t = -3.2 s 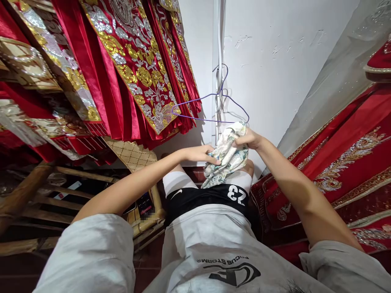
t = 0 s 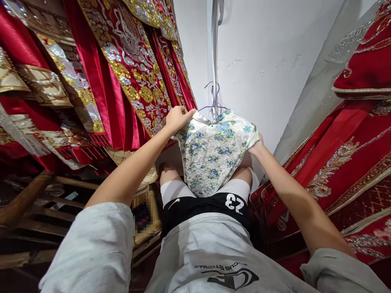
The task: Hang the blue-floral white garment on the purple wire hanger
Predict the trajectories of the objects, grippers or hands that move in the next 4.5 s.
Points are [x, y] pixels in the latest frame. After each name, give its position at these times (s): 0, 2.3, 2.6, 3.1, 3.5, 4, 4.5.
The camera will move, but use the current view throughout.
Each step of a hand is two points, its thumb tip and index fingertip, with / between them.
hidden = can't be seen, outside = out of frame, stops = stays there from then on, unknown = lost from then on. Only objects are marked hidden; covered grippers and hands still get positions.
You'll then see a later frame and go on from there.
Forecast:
white garment with blue floral print: [214, 151] [205, 152] [206, 151] [207, 150] [207, 150] [209, 150] [211, 147]
left hand: [195, 110]/[188, 118] [190, 155]/[198, 155] [207, 164]/[204, 161] [207, 164]/[205, 160] [193, 158]/[184, 155] [214, 166]/[213, 165] [212, 165]/[212, 166]
right hand: [248, 121]/[235, 128] [211, 171]/[214, 173] [214, 165]/[217, 164] [213, 166]/[214, 168] [214, 167]/[214, 169] [214, 165]/[215, 167] [213, 163]/[213, 165]

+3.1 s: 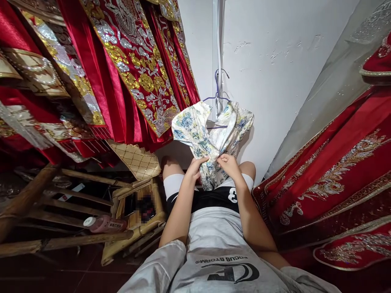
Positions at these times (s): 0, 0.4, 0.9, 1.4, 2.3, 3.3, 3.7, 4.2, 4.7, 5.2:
white garment with blue floral print: [211, 143] [211, 144] [213, 143] [215, 140] [218, 140] [209, 140] [216, 146] [221, 154] [216, 168] [221, 162]
left hand: [211, 158]/[209, 154] [197, 152]/[187, 149] [218, 160]/[217, 159] [216, 159]/[216, 160] [224, 168]/[224, 169] [187, 86]/[188, 93] [176, 134]/[175, 136] [200, 143]/[199, 144] [224, 137]/[222, 141] [213, 161]/[210, 165]
right hand: [217, 160]/[218, 163] [218, 161]/[218, 163] [218, 160]/[219, 161] [217, 157]/[217, 160] [225, 103]/[224, 103] [215, 137]/[215, 138] [220, 146]/[220, 147] [222, 169]/[221, 171] [215, 148]/[212, 144] [227, 149]/[225, 144]

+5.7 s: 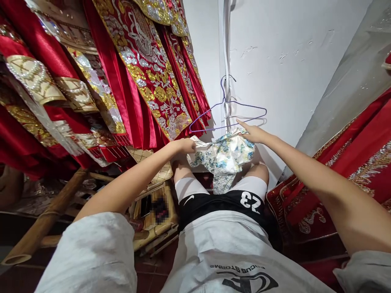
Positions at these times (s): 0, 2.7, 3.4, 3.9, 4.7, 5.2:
white garment with blue floral print: [224, 156] [230, 147] [193, 167] [220, 143] stops
purple wire hanger: [227, 113] [224, 106] [189, 124] [235, 101] [227, 105] [227, 105]
left hand: [196, 152]/[192, 152] [207, 108]/[206, 110] [192, 92]/[207, 109] [202, 120]/[215, 123] [219, 167]/[217, 165] [218, 168]/[216, 165]

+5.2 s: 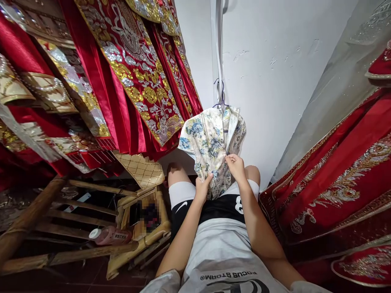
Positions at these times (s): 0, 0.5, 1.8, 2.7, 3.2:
left hand: [212, 173]/[210, 169] [206, 174]/[205, 171] [208, 173]/[205, 170] [219, 165]/[219, 167] [221, 170]/[221, 173]
right hand: [226, 158]/[225, 160] [225, 157]/[224, 158] [222, 159]/[221, 162] [218, 149]/[219, 155] [224, 111]/[225, 116]

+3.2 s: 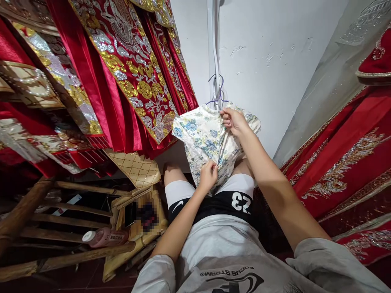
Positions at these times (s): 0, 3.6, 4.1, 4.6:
white garment with blue floral print: [212, 143] [221, 188] [209, 156] [210, 155]
purple wire hanger: [218, 103] [218, 103] [218, 103] [222, 114]
left hand: [218, 167]/[218, 169] [204, 195]/[196, 191] [181, 140]/[183, 144] [187, 109]/[192, 112]
right hand: [221, 107]/[222, 112] [231, 187]/[237, 185] [231, 126]/[226, 122] [233, 133]/[234, 135]

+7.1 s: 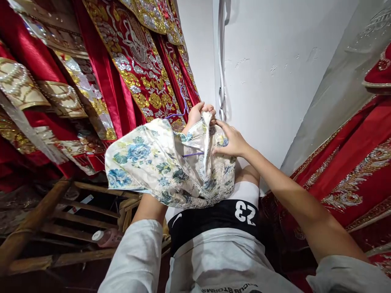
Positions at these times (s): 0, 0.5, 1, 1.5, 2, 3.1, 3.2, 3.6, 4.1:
white garment with blue floral print: [177, 164] [205, 148] [214, 156] [211, 154] [212, 154] [218, 152] stops
purple wire hanger: [182, 133] [208, 103] [217, 119] stops
right hand: [210, 152]/[212, 123] [237, 119]/[234, 104] [235, 140]/[239, 121] [218, 157]/[219, 158] [220, 166]/[222, 173] [221, 145]/[225, 151] [221, 133]/[224, 136] [219, 119]/[219, 124] [216, 134]/[217, 143]

